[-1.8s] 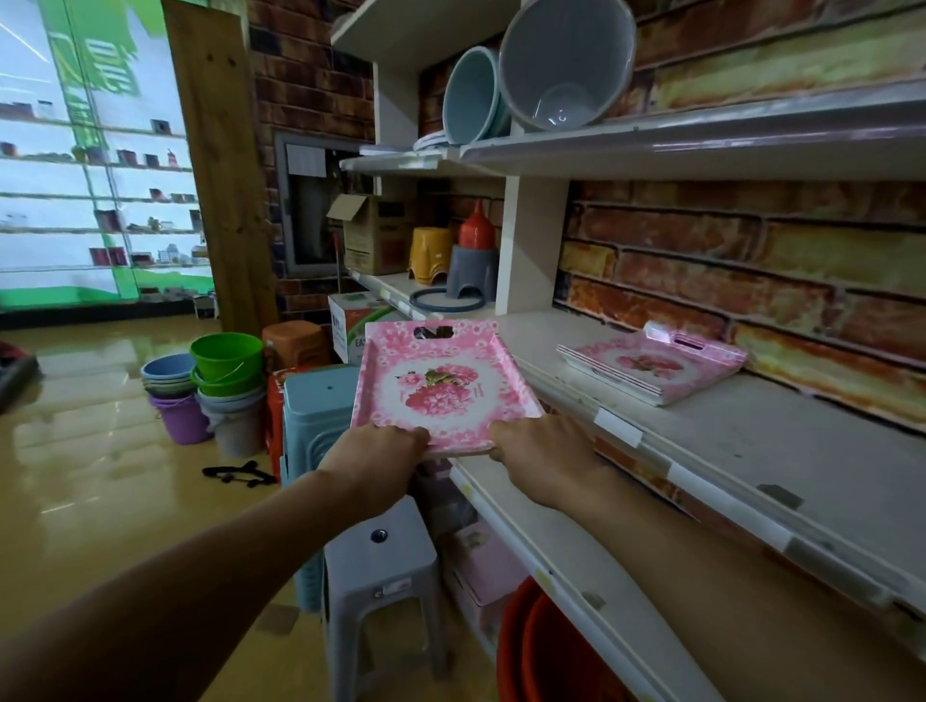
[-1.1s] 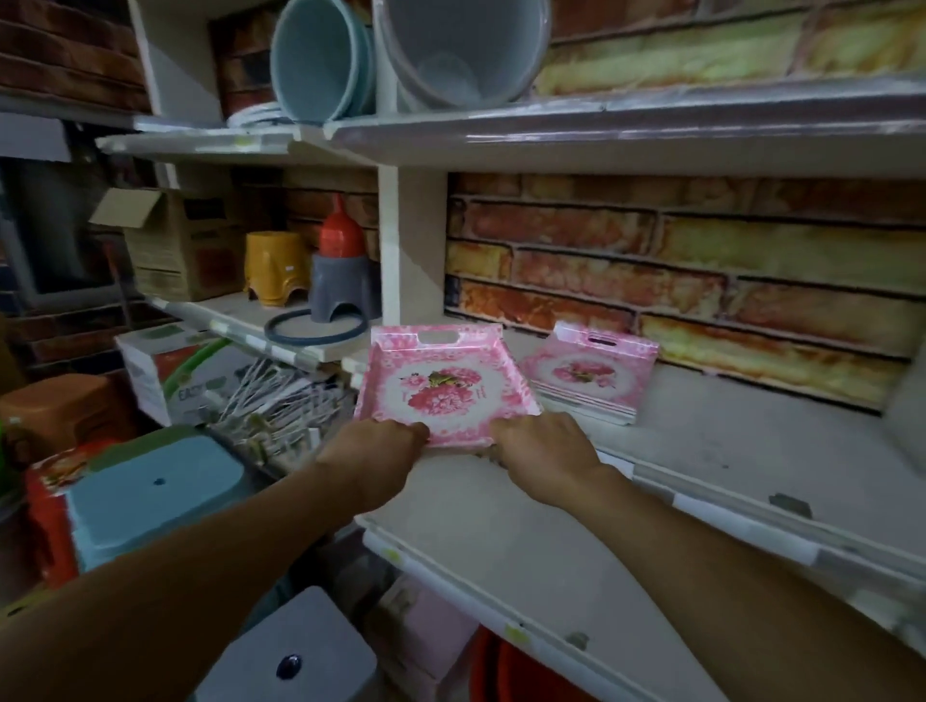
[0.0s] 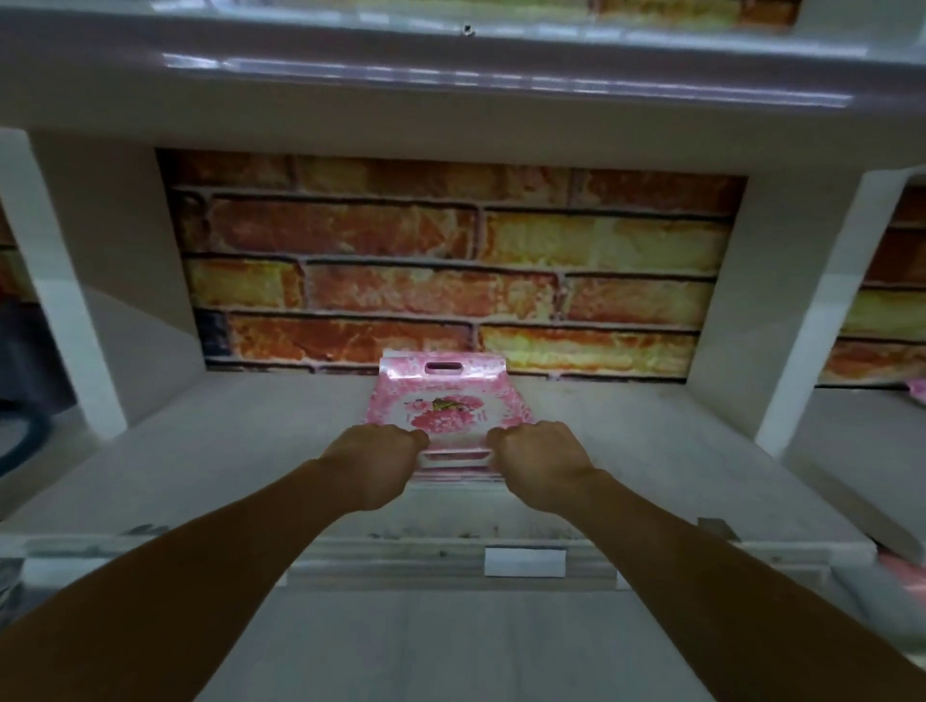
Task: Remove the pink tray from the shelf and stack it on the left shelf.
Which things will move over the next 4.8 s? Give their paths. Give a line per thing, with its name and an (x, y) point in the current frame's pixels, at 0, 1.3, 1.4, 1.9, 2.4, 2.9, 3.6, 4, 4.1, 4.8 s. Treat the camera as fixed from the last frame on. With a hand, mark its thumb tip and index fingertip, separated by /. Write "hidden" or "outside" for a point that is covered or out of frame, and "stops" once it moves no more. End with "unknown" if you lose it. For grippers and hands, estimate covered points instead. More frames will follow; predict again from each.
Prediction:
pink floral tray: (444, 410) (544, 421) stops
left hand: (409, 447)/(418, 436) outside outside unknown
right hand: (493, 448)/(492, 439) outside outside unknown

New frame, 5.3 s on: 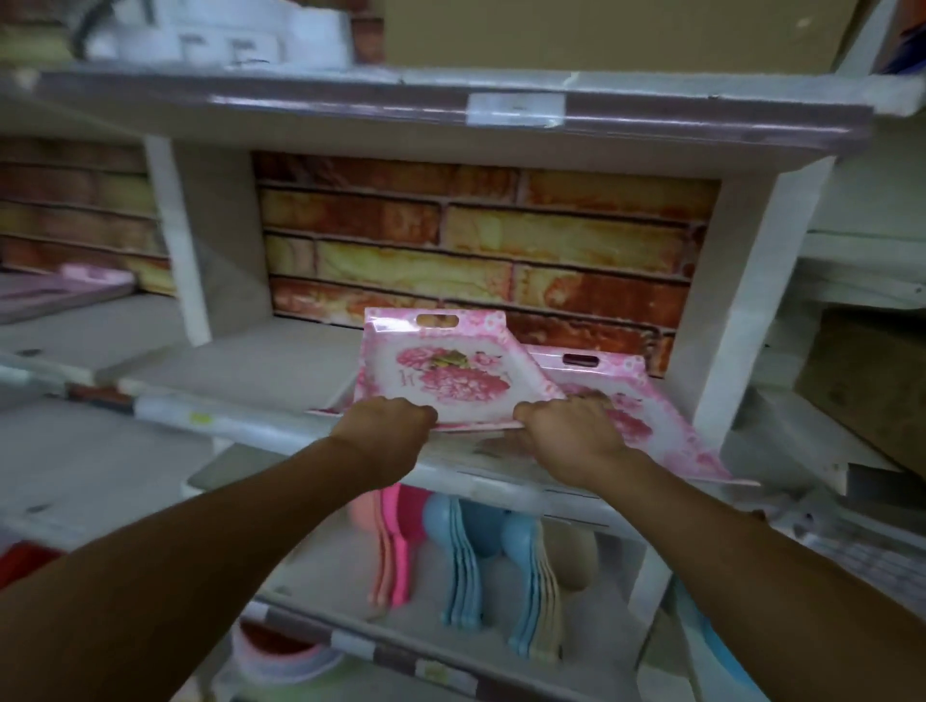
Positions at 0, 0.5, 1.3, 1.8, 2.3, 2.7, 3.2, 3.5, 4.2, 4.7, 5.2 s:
pink floral tray: (449, 372) (131, 390) outside outside outside outside (38, 289) (92, 304) (104, 315) stops
left hand: (421, 424)/(426, 416) (20, 469)/(46, 457) outside outside outside outside outside outside/(14, 314) (15, 332)/(34, 330) outside/(49, 305) outside/(20, 363)
right hand: (532, 425)/(525, 422) (157, 438)/(186, 425) outside outside outside outside (22, 319)/(26, 316) (46, 326)/(59, 326) (44, 337)/(66, 336) outside/(54, 316) outside

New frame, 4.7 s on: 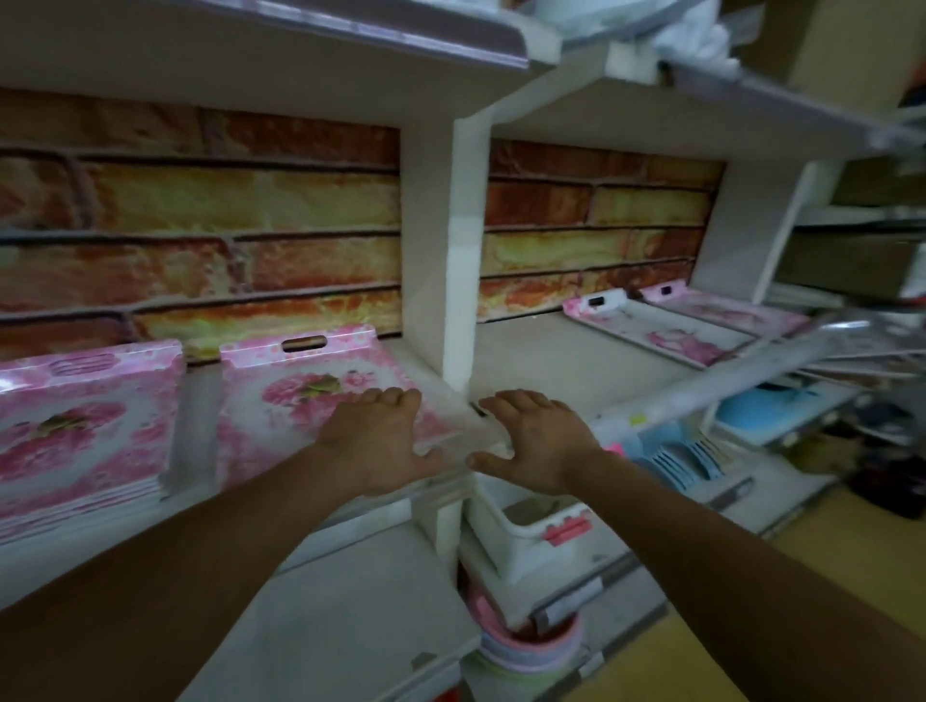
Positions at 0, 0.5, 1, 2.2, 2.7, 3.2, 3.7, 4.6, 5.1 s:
white tray with pink blossoms: (658, 330) (658, 330) (658, 330) (658, 330) (663, 331) (667, 343) (653, 415) outside outside
left hand: (449, 446)/(420, 391) (744, 471)/(697, 411) outside/(915, 421) (772, 348)/(739, 326) (716, 357)/(701, 350) (758, 371)/(740, 357) (843, 463)/(814, 454) outside outside
right hand: (469, 453)/(480, 394) (783, 478)/(779, 415) outside (804, 347)/(787, 318) (738, 350)/(717, 342) (764, 355)/(759, 353) (808, 416)/(803, 415) (827, 610)/(801, 600) outside

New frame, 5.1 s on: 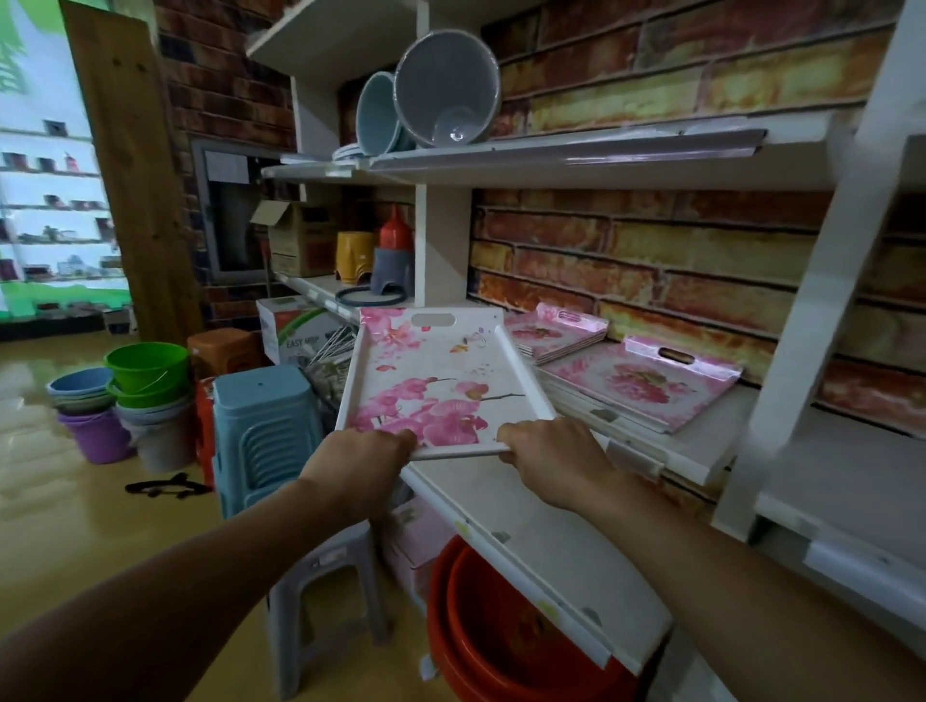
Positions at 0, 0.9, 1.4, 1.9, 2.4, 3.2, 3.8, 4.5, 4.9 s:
white tray with pink blossoms: (437, 384) (566, 341) (615, 348) (619, 362) (619, 366) (623, 379) stops
left hand: (392, 454)/(406, 442) (518, 365)/(529, 364) (563, 363)/(573, 361) (560, 367)/(575, 366) (571, 384)/(582, 378) (640, 403)/(671, 383) outside unknown
right hand: (503, 443)/(509, 446) (606, 391)/(600, 390) (644, 388)/(638, 385) (618, 388)/(624, 385) (597, 390)/(619, 403) (651, 426)/(706, 408) outside unknown

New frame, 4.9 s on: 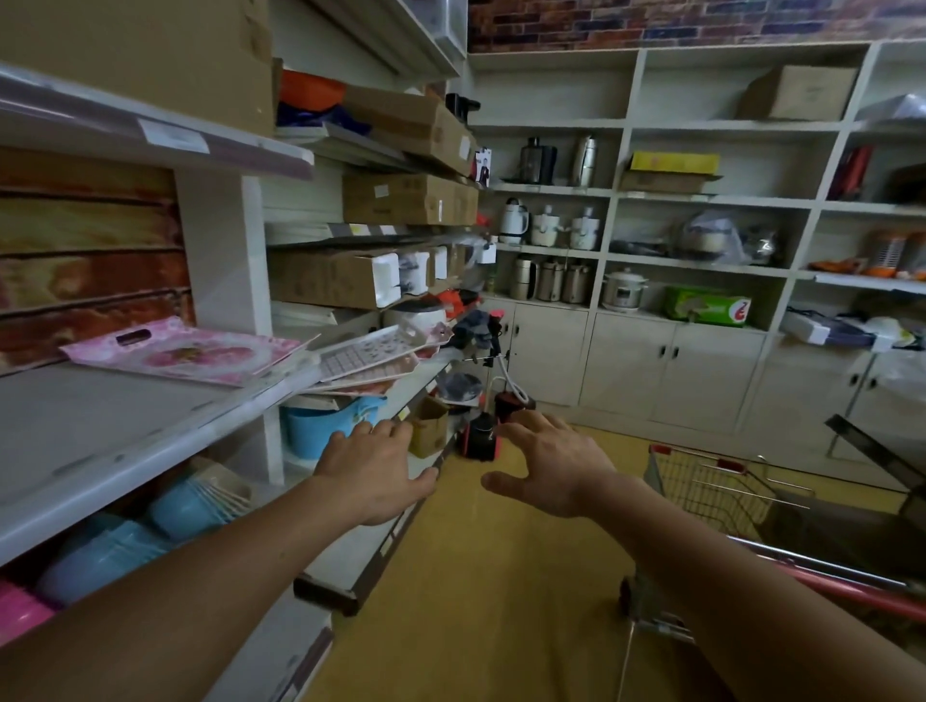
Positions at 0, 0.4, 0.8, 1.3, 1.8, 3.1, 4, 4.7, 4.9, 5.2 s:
pink floral tray: (195, 355) (195, 355) (195, 355) (195, 355) (195, 355) (173, 385) outside hidden hidden hidden
left hand: (440, 465)/(409, 433) (451, 406)/(424, 384) (450, 378)/(423, 361) (373, 343)/(349, 331) (300, 349)/(265, 334) (293, 388)/(274, 388) outside unknown
right hand: (477, 473)/(491, 420) (482, 413)/(483, 377) (480, 376)/(473, 348) (397, 343)/(390, 318) (321, 341)/(305, 319) (305, 358)/(290, 361) (179, 645)/(168, 673) unknown

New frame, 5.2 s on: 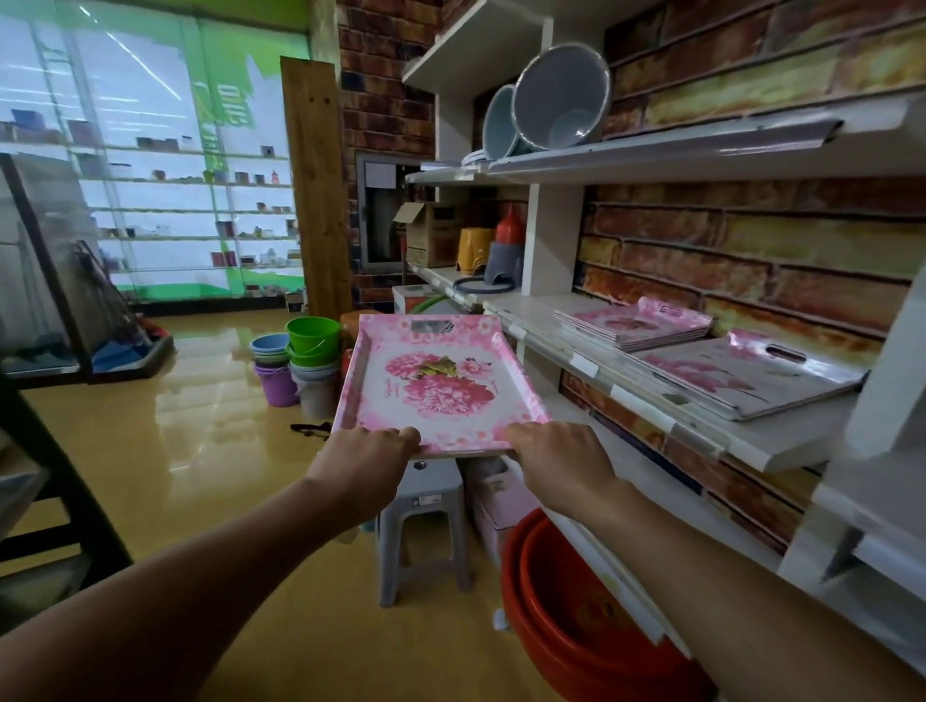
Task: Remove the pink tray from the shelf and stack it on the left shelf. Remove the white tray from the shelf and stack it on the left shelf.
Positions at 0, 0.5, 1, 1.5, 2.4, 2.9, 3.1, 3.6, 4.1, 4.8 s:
pink floral tray: (438, 385) (545, 330) (639, 321) (679, 329) (702, 352) (704, 354) (704, 354) hidden hidden hidden
left hand: (401, 442)/(415, 429) (512, 364)/(525, 353) (594, 338)/(610, 336) (618, 332)/(639, 332) (653, 375)/(664, 365) (682, 381)/(705, 364) (699, 393)/(752, 391) outside unknown
right hand: (517, 447)/(506, 441) (602, 371)/(593, 369) (683, 362)/(673, 357) (699, 368)/(693, 361) (680, 391)/(700, 390) (694, 397)/(743, 380) (722, 420)/(804, 421) outside unknown

